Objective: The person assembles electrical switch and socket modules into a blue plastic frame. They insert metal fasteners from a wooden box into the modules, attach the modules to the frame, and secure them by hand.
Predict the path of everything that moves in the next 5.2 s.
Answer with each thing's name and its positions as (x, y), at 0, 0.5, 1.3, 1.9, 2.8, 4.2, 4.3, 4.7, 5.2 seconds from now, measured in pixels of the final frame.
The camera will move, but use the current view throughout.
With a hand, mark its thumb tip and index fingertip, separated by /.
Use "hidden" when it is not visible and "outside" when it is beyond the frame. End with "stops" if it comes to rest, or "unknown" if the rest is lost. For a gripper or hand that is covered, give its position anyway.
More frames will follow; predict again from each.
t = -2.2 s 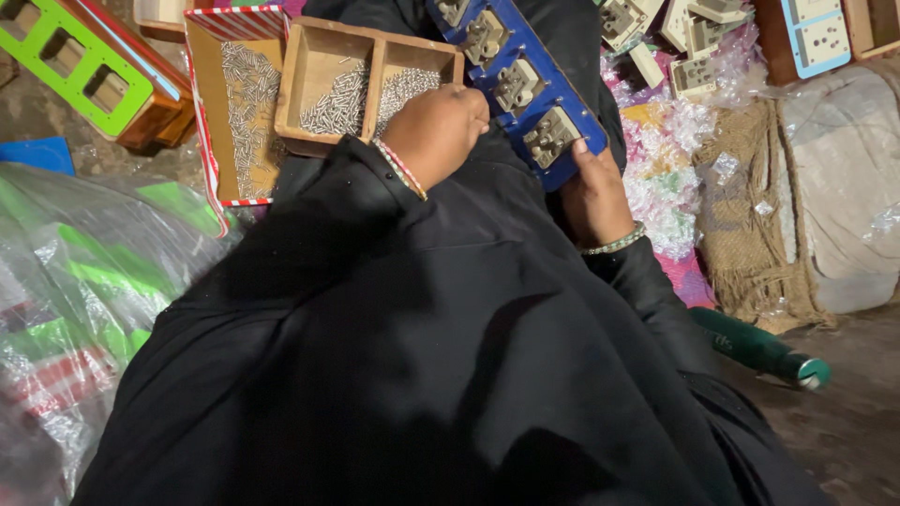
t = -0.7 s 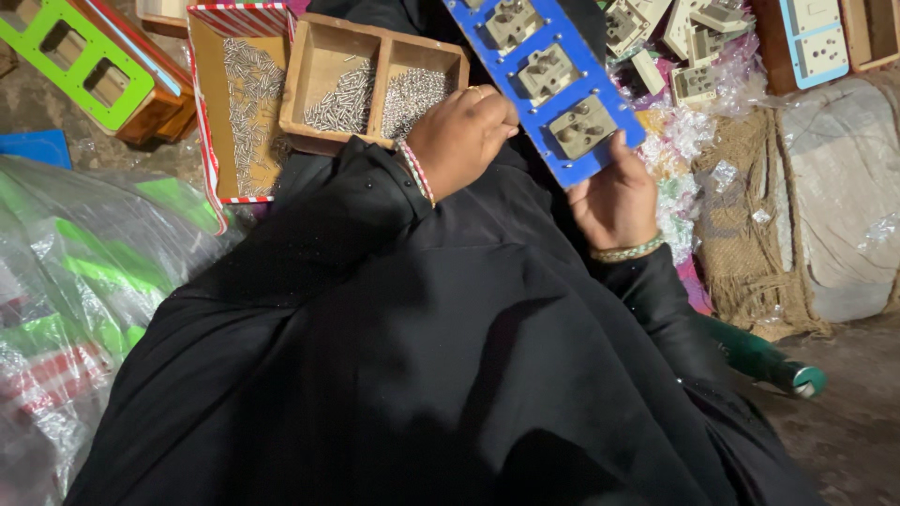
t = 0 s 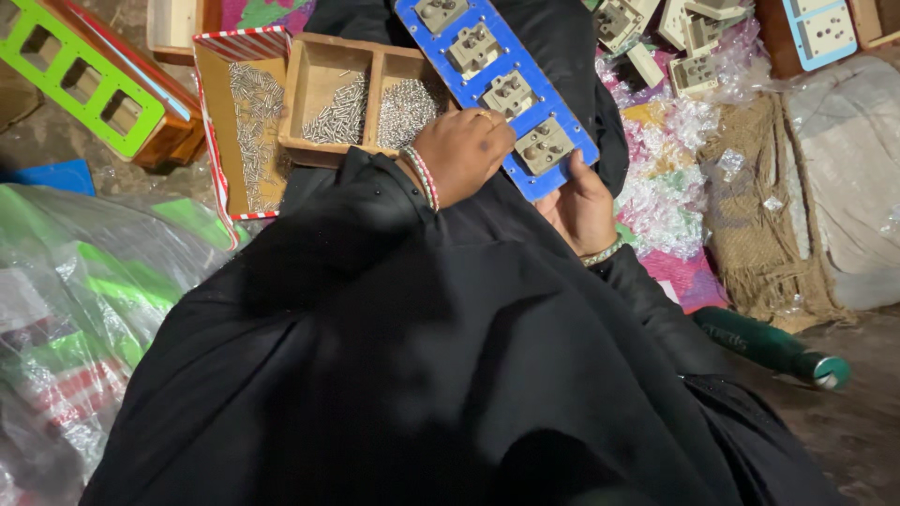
left hand: (505, 150)/(504, 139) (505, 171)/(506, 158) (499, 139)/(498, 140) (500, 135)/(499, 139) (500, 141)/(498, 139) (498, 141)/(496, 126) stops

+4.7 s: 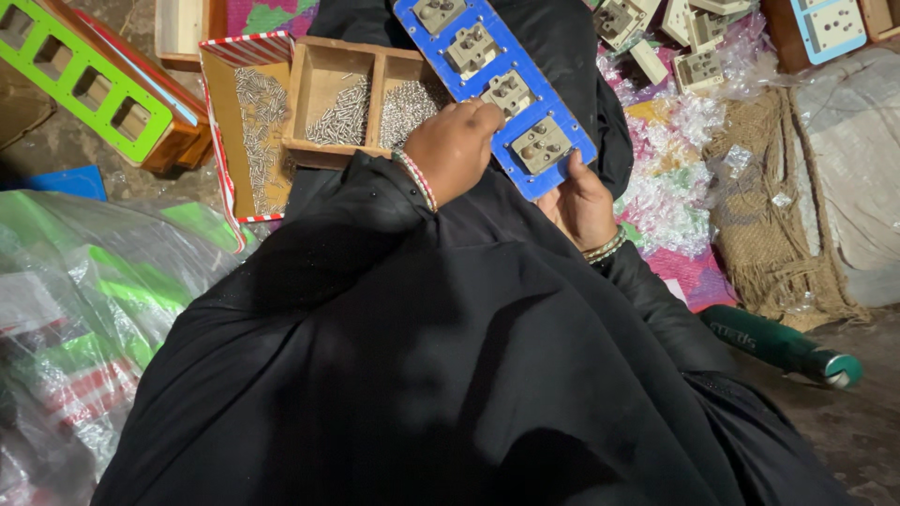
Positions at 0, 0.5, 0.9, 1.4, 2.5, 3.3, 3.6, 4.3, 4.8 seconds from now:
blue plastic frame with socket modules: (494, 77) (494, 77) (496, 78) (504, 76) (518, 61) stops
left hand: (496, 138)/(494, 125) (497, 143)/(496, 128) (496, 143)/(495, 128) (426, 97)/(429, 87) (430, 120)/(427, 121) (576, 128)/(572, 118) (575, 123)/(574, 117) stops
right hand: (577, 150)/(536, 131) (576, 151)/(537, 131) (577, 150)/(535, 132) (563, 167)/(551, 130) (556, 157)/(562, 115) (550, 163)/(587, 122) (549, 164)/(589, 123) (545, 167)/(584, 126) (543, 168)/(582, 126)

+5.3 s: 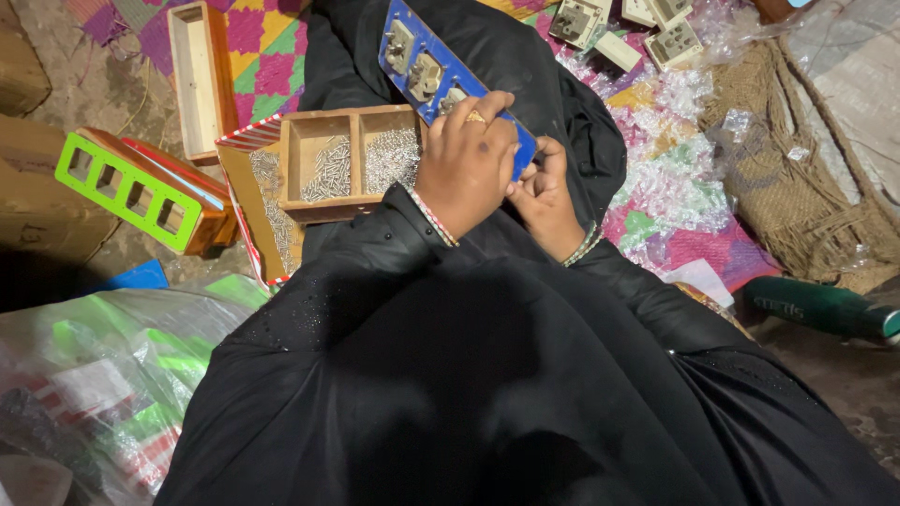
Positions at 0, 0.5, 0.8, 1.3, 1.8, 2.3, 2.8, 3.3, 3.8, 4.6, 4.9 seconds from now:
left hand: (513, 150)/(508, 135) (511, 147)/(511, 135) (514, 152)/(510, 136) (515, 154)/(513, 140) (517, 156)/(517, 142) (507, 170)/(516, 151) (511, 181)/(518, 153) (510, 185)/(520, 151) (443, 146)/(450, 124) (408, 173)/(410, 171) (401, 170)/(404, 167)

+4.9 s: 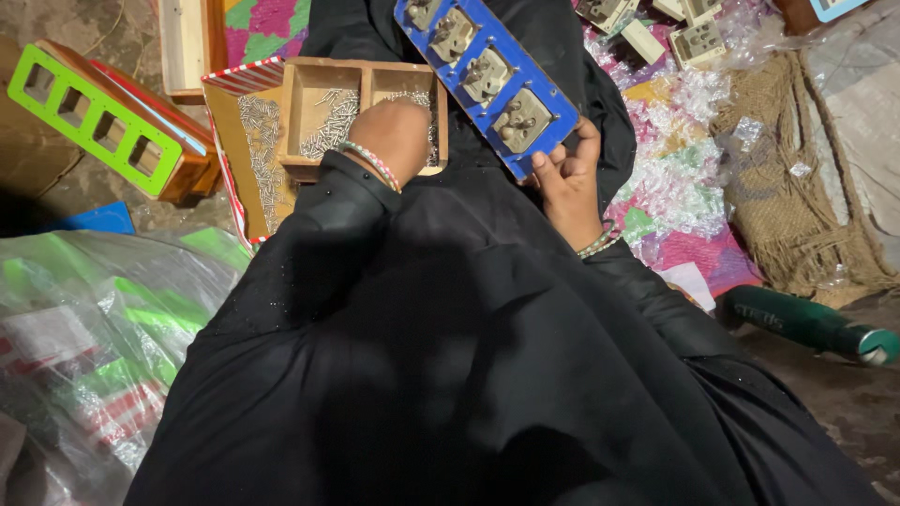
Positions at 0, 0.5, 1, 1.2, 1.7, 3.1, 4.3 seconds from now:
left hand: (413, 134)/(415, 131) (404, 138)/(401, 140) (449, 133)/(444, 130) (486, 149)/(483, 144) (508, 159)/(502, 150) (512, 172)/(516, 156) (508, 165)/(514, 153)

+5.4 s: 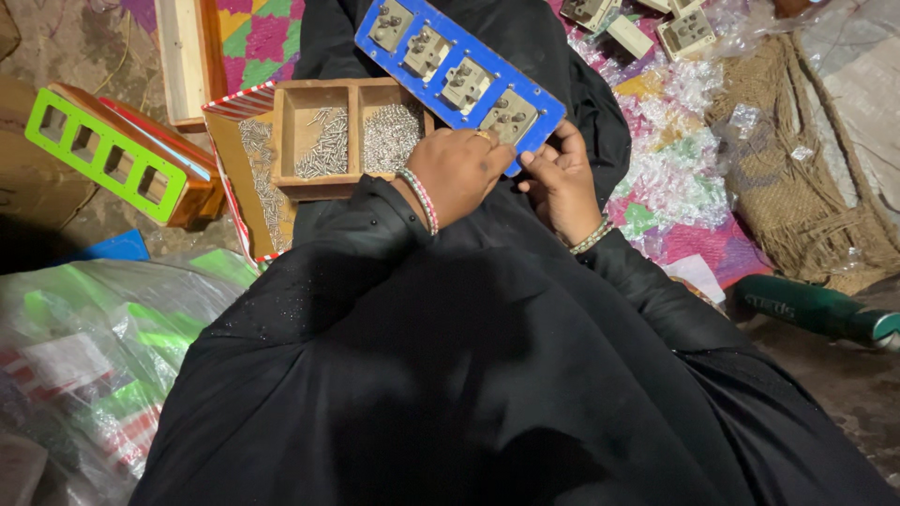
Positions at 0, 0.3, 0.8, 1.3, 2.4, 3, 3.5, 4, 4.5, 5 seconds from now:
left hand: (499, 167)/(503, 157) (497, 163)/(500, 155) (461, 145)/(463, 138) (399, 139)/(397, 136) (508, 163)/(503, 150) (504, 174)/(506, 160) (508, 171)/(501, 164) (507, 167)/(501, 159) (500, 176)/(501, 162) (508, 164)/(503, 153)

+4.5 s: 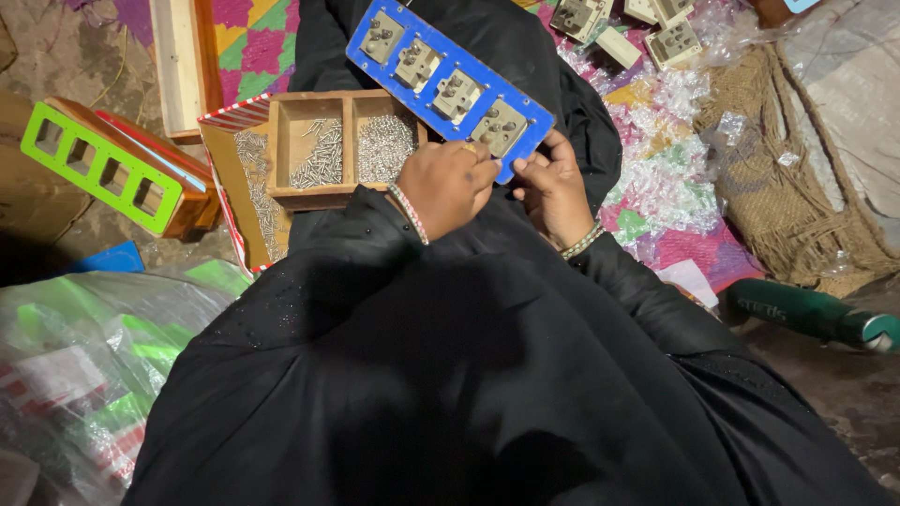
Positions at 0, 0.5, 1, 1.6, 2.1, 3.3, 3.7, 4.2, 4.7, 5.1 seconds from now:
blue plastic frame with socket modules: (446, 86) (445, 85) (446, 83) (444, 84) (444, 82) (446, 84) (446, 86) (444, 89) (448, 82) (439, 113)
left hand: (490, 183)/(491, 169) (498, 171)/(493, 160) (493, 169)/(491, 155) (494, 166)/(482, 149) (492, 165)/(482, 148) (493, 164)/(481, 153) (493, 169)/(482, 151) (485, 180)/(486, 159) (374, 147)/(362, 135) (321, 153)/(295, 140)
right hand: (521, 159)/(534, 127) (519, 157)/(534, 125) (521, 158)/(534, 125) (521, 157)/(535, 125) (520, 158)/(534, 126) (522, 159)/(534, 127) (522, 160)/(535, 127) (529, 140)/(527, 119) (554, 110)/(551, 93) (600, 16)/outside

